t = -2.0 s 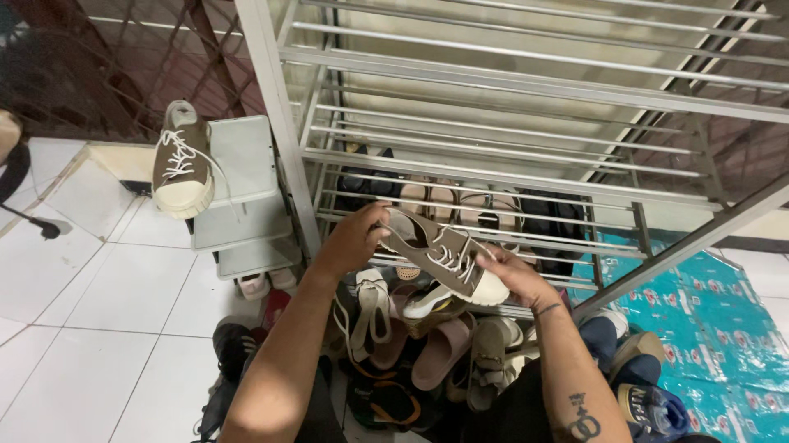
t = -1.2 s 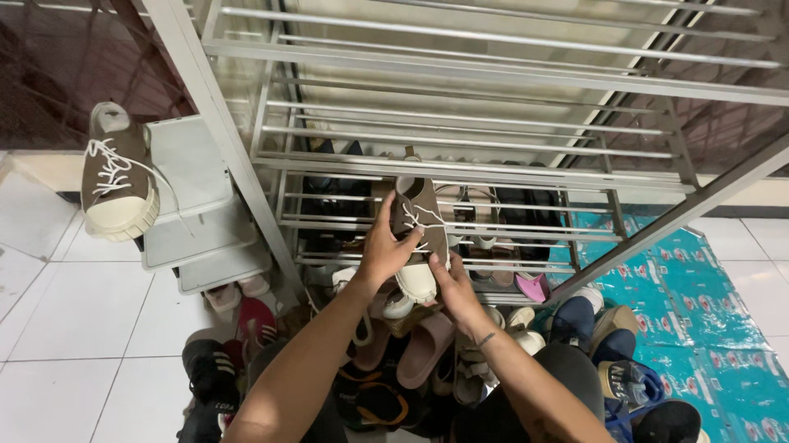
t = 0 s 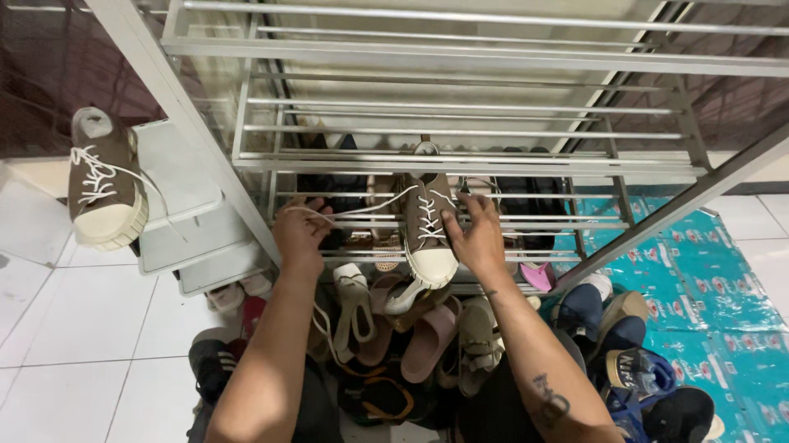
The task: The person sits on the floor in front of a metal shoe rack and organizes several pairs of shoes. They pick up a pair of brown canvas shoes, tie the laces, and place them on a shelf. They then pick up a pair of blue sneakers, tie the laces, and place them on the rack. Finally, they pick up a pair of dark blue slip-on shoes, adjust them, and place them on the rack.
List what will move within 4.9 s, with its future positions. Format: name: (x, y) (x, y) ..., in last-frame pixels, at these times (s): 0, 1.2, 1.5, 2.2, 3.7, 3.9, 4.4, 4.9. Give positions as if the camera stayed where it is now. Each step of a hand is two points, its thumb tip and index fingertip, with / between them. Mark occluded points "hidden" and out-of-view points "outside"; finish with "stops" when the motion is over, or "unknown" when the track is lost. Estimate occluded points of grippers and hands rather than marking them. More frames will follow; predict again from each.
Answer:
left hand: (302, 203)/(307, 194) (417, 217)/(409, 219) (409, 213)/(409, 205) (408, 225)/(413, 222) (420, 235)/(412, 214) (427, 241)/(424, 212) (375, 208)/(390, 210) (362, 200)/(374, 203)
right hand: (445, 214)/(459, 193) (541, 185)/(521, 199) (505, 203)/(489, 204) (423, 231)/(421, 223) (448, 213)/(455, 208) (433, 223)/(442, 209) (401, 253)/(415, 237) (459, 220)/(453, 221)

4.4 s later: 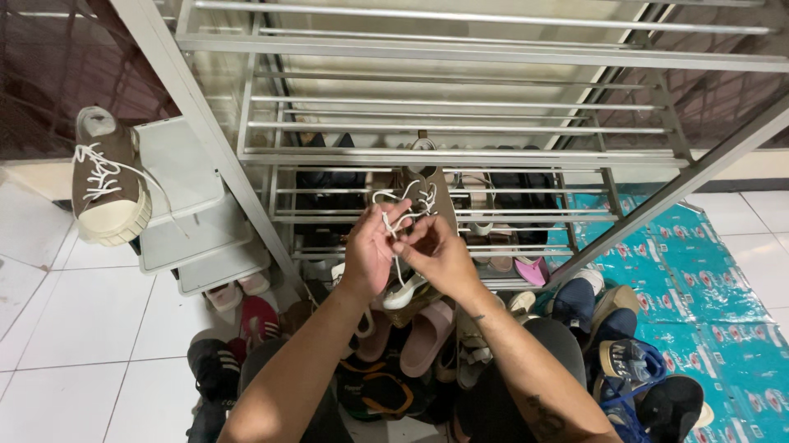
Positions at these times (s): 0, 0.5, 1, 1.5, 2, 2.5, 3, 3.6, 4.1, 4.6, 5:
left hand: (374, 206)/(389, 207) (361, 197)/(373, 200) (286, 202)/(301, 196) (342, 207)/(334, 214) (415, 192)/(409, 179) (409, 196)/(405, 194) (390, 184)/(401, 192) (421, 198)/(428, 189) (429, 203)/(422, 176) (424, 193)/(426, 180) (426, 195)/(428, 184)
right hand: (399, 249)/(413, 234) (456, 217)/(451, 218) (518, 194)/(516, 196) (488, 197)/(494, 186) (440, 191)/(442, 188) (442, 200)/(447, 185) (493, 179)/(483, 187) (446, 196)/(434, 186) (438, 195)/(436, 185) (431, 200)/(429, 191) (436, 185)/(432, 185)

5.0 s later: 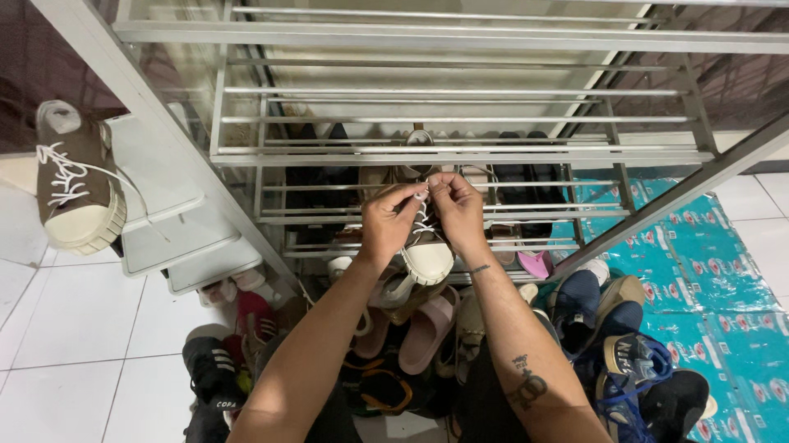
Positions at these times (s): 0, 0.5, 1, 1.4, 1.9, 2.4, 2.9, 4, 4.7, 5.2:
brown canvas sneaker with white laces: (425, 221) (423, 220) (425, 223) (427, 218) (424, 218) (419, 214) (404, 284) (418, 301) (413, 295) (407, 301)
left hand: (422, 194)/(424, 183) (417, 198)/(418, 188) (415, 192)/(416, 189) (394, 182)/(397, 182) (371, 183)/(374, 181) (431, 239)/(392, 204) (389, 292)/(386, 256) (398, 285)/(409, 268) (424, 308)/(410, 269) (421, 301)/(405, 286)
right hand: (434, 182)/(429, 182) (432, 191)/(434, 185) (424, 205)/(428, 198) (466, 195)/(466, 194) (470, 188)/(470, 192) (425, 220)/(456, 179) (447, 245)/(455, 221) (440, 274)/(439, 266) (429, 281)/(422, 275) (419, 282)/(411, 262)

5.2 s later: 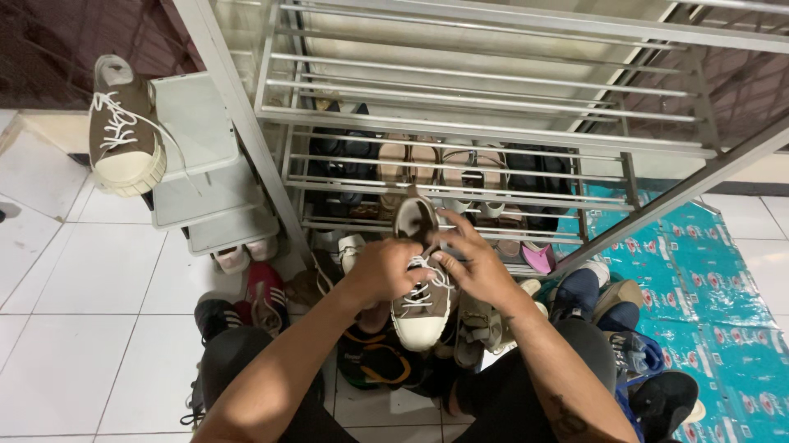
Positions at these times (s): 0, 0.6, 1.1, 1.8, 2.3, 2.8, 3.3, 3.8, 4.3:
brown canvas sneaker with white laces: (420, 273) (355, 232) (234, 200) (174, 115) (186, 131) stops
left hand: (433, 276)/(417, 262) (386, 252)/(362, 260) (247, 199)/(207, 172) (199, 189)/(173, 161) (204, 200)/(182, 169) (342, 210)/(345, 193) (417, 250)/(420, 246) (461, 245)/(456, 265) (427, 245)/(430, 238)
right hand: (432, 257)/(426, 237) (411, 293)/(399, 257) (289, 272)/(287, 240) (205, 156)/(212, 168) (212, 189)/(230, 157) (389, 217)/(380, 204) (488, 236)/(481, 240) (535, 241)/(519, 256) (509, 263)/(507, 255)

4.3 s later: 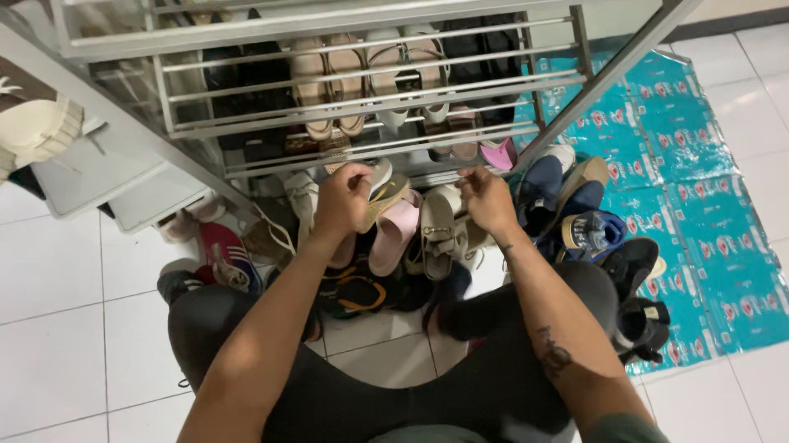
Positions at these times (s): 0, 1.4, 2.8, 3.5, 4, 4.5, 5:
blue Nike sneaker with blue laces: (590, 236) (590, 236) (559, 210) (383, 210) (409, 214) (421, 217) (419, 225)
left hand: (368, 180)/(370, 172) (367, 203)/(373, 210) (478, 231)/(471, 185) (382, 235)/(401, 208) (384, 217)/(415, 218) (424, 222)/(412, 191) (411, 243)/(410, 192)
right hand: (463, 182)/(460, 174) (455, 206)/(459, 218) (556, 198)/(567, 203) (464, 176)/(456, 163) (431, 226)/(435, 179) (433, 237)/(458, 180) (430, 232)/(433, 201)

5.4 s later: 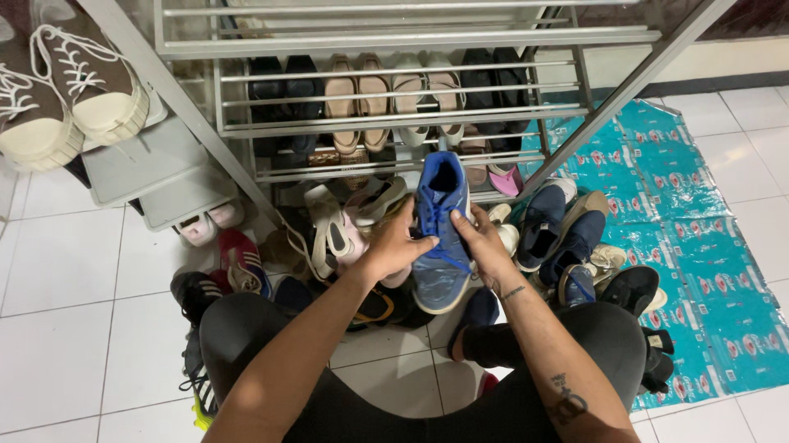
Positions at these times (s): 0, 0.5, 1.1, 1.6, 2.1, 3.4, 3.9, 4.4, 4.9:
blue Nike sneaker with blue laces: (441, 231) (444, 222) (447, 218) (465, 212) (444, 222) (432, 251) (430, 248) (434, 247) (424, 233)
left hand: (435, 241)/(424, 194) (422, 214)/(418, 213) (428, 207)/(421, 206) (316, 146)/(318, 160) (427, 215)/(433, 183) (436, 230)/(433, 222) (432, 241)/(423, 228) (438, 227)/(431, 217) (435, 201)/(429, 191)
right hand: (455, 212)/(459, 203) (445, 223)/(453, 205) (446, 222)/(458, 204) (468, 213)/(470, 197) (448, 230)/(462, 186) (455, 216)/(424, 237) (456, 217)/(425, 232) (461, 212)/(425, 229) (442, 236)/(437, 222)

